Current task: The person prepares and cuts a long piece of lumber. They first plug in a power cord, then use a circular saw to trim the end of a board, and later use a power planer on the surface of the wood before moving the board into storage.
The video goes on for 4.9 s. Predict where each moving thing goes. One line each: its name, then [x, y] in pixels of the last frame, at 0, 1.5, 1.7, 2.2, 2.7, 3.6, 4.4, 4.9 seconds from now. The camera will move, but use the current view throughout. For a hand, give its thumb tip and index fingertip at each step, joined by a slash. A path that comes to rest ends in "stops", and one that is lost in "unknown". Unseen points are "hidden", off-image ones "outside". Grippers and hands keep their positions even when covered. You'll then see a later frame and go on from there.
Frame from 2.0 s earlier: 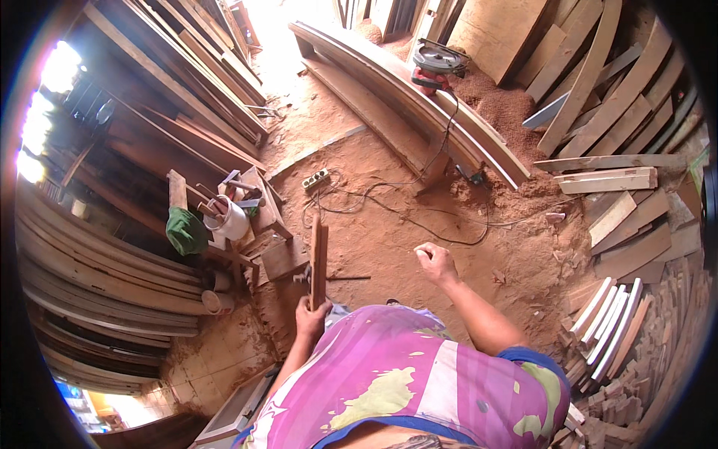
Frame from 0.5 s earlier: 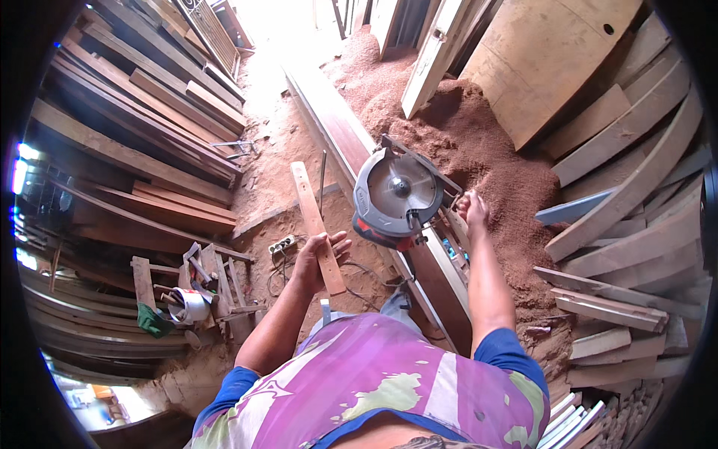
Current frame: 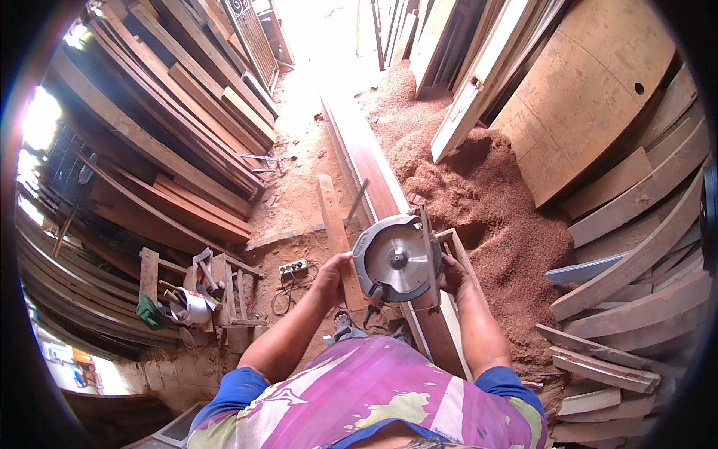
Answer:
wooden saw guide fence with metal rod: [338, 241] [333, 207] [335, 209] [366, 212] [364, 208] stops
red circular saw: [399, 260] [401, 276] [400, 275] [406, 276] [413, 277] [414, 275] [414, 272] [418, 276]
left hand: [347, 254]/[364, 256] [335, 231]/[334, 227] [336, 232]/[335, 228] [363, 237]/[360, 232] [359, 232]/[354, 230] [356, 240]/[352, 233] [361, 238]/[359, 233] [363, 230]/[359, 223]
right hand: [438, 250]/[424, 249] [414, 272]/[427, 278] [414, 273]/[426, 279] [411, 273]/[426, 276] [403, 268]/[415, 269] [432, 242]/[422, 242] [438, 242]/[430, 236] [426, 251]/[430, 244]

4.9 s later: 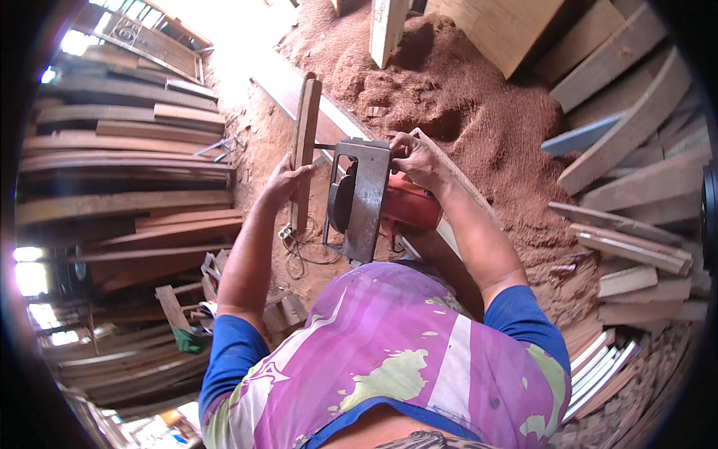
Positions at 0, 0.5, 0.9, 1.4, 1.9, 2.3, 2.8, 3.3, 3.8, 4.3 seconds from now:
wooden saw guide fence with metal rod: [304, 152] [304, 146] [297, 143] [310, 137] [323, 127] [327, 124] [314, 126] [282, 156] [275, 154] [277, 152]
red circular saw: [376, 200] [371, 201] [365, 205] [369, 206] [370, 195] [368, 193] [358, 190] [347, 198] stops
left hand: [314, 168]/[309, 162] [311, 159]/[310, 160] [302, 161]/[305, 155] [316, 157]/[315, 149] [329, 143]/[326, 137] [331, 143]/[328, 132] [321, 143]/[312, 133] [292, 175]/[290, 166] stops
right hand: [386, 164]/[389, 155] [390, 153]/[383, 150] [374, 169]/[367, 163] [388, 177]/[384, 169] [393, 179]/[393, 178] [393, 181]/[391, 178] [371, 171]/[372, 166] [328, 187]/[323, 195] [316, 160]/[318, 174] [319, 177]/[315, 174]

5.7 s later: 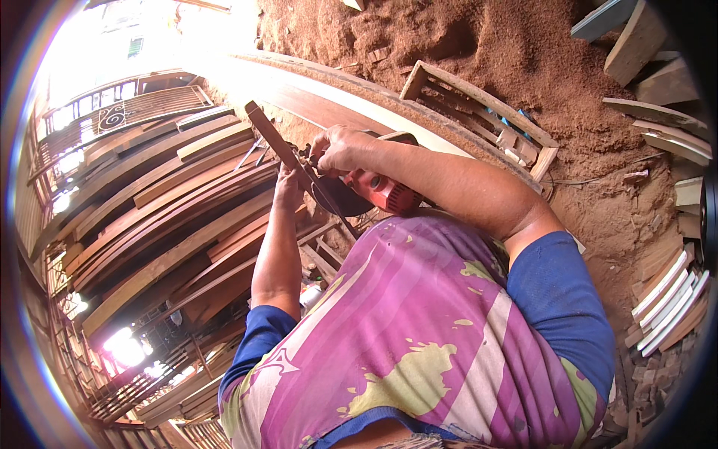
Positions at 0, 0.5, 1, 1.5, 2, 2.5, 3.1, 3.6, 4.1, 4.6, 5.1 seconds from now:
wooden saw guide fence with metal rod: [282, 149] [282, 152] [284, 149] [284, 153] [287, 153] [293, 133] [298, 139] [303, 134] [311, 133] stops
red circular saw: [359, 182] [359, 182] [360, 182] [361, 183] [368, 184] [378, 182] [387, 176] [389, 169] stops
left hand: [304, 165]/[299, 149] [306, 167]/[301, 152] [300, 164]/[296, 152] [302, 166]/[299, 154] [300, 165]/[296, 152] [307, 152]/[301, 141] [315, 147]/[306, 139] [321, 145]/[313, 132] [329, 148]/[320, 125] [312, 158]/[318, 150] outside
right hand: [320, 165]/[318, 163] [320, 166]/[317, 160] [328, 165]/[318, 158] [315, 164]/[318, 160] [328, 161]/[326, 159] [383, 152]/[369, 144] [396, 124]/[388, 118] [398, 115]/[386, 110] [409, 122]/[399, 115] [469, 106]/[463, 93] [488, 106]/[484, 118]

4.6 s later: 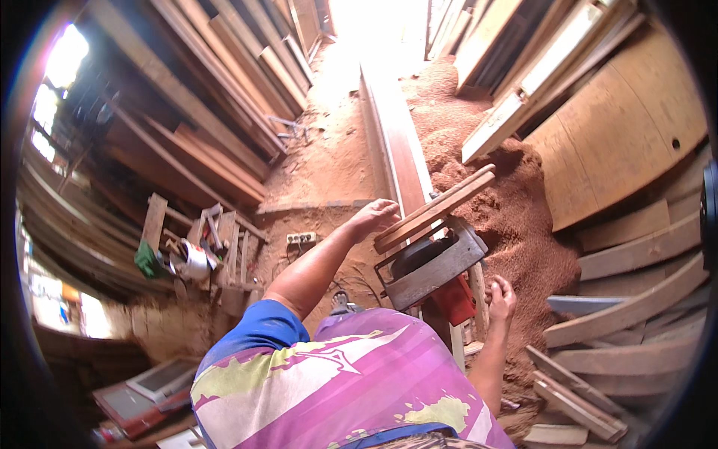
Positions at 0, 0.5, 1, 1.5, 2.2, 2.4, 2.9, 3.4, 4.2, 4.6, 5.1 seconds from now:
left hand: [394, 210]/[394, 208] outside outside outside [348, 356]/[353, 345] [298, 334]/[299, 328] [313, 385]/[309, 378] [321, 415]/[318, 406] [278, 411]/[281, 412] [279, 429]/[283, 433] [245, 417]/[252, 418]
right hand: [491, 284]/[491, 275] [489, 293]/[475, 296] [493, 318]/[482, 318] [452, 354]/[446, 352] [404, 416]/[401, 418] [404, 406]/[399, 409] [450, 415]/[444, 417] [436, 404]/[435, 409] [336, 337]/[341, 340] [228, 284]/[231, 287] [225, 269]/[230, 269]

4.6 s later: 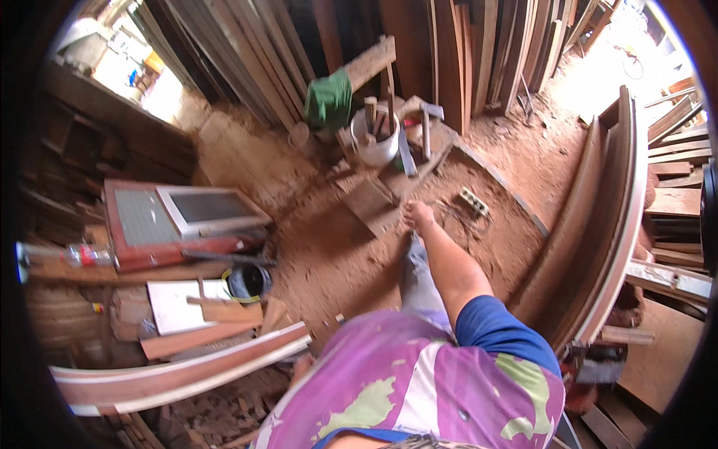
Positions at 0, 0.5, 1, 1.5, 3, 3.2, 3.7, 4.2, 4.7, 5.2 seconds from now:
steel try square with red handle: [406, 150] [396, 150] [409, 120] [454, 300] [596, 398] [602, 392] [608, 380] stops
left hand: [316, 359]/[314, 363] [309, 345]/[312, 346] [308, 306]/[308, 307] [419, 283]/[439, 257] [605, 342]/[609, 321] [598, 341]/[609, 319] [591, 342]/[608, 322] [601, 340]/[608, 328] [621, 328]/[610, 333] [620, 329]/[609, 333]
right hand: [407, 201]/[405, 204] [400, 175]/[402, 178] [425, 108]/[426, 101] [476, 288]/[490, 267] [571, 415]/[555, 423] [580, 409]/[566, 420] [589, 398]/[579, 410] stops

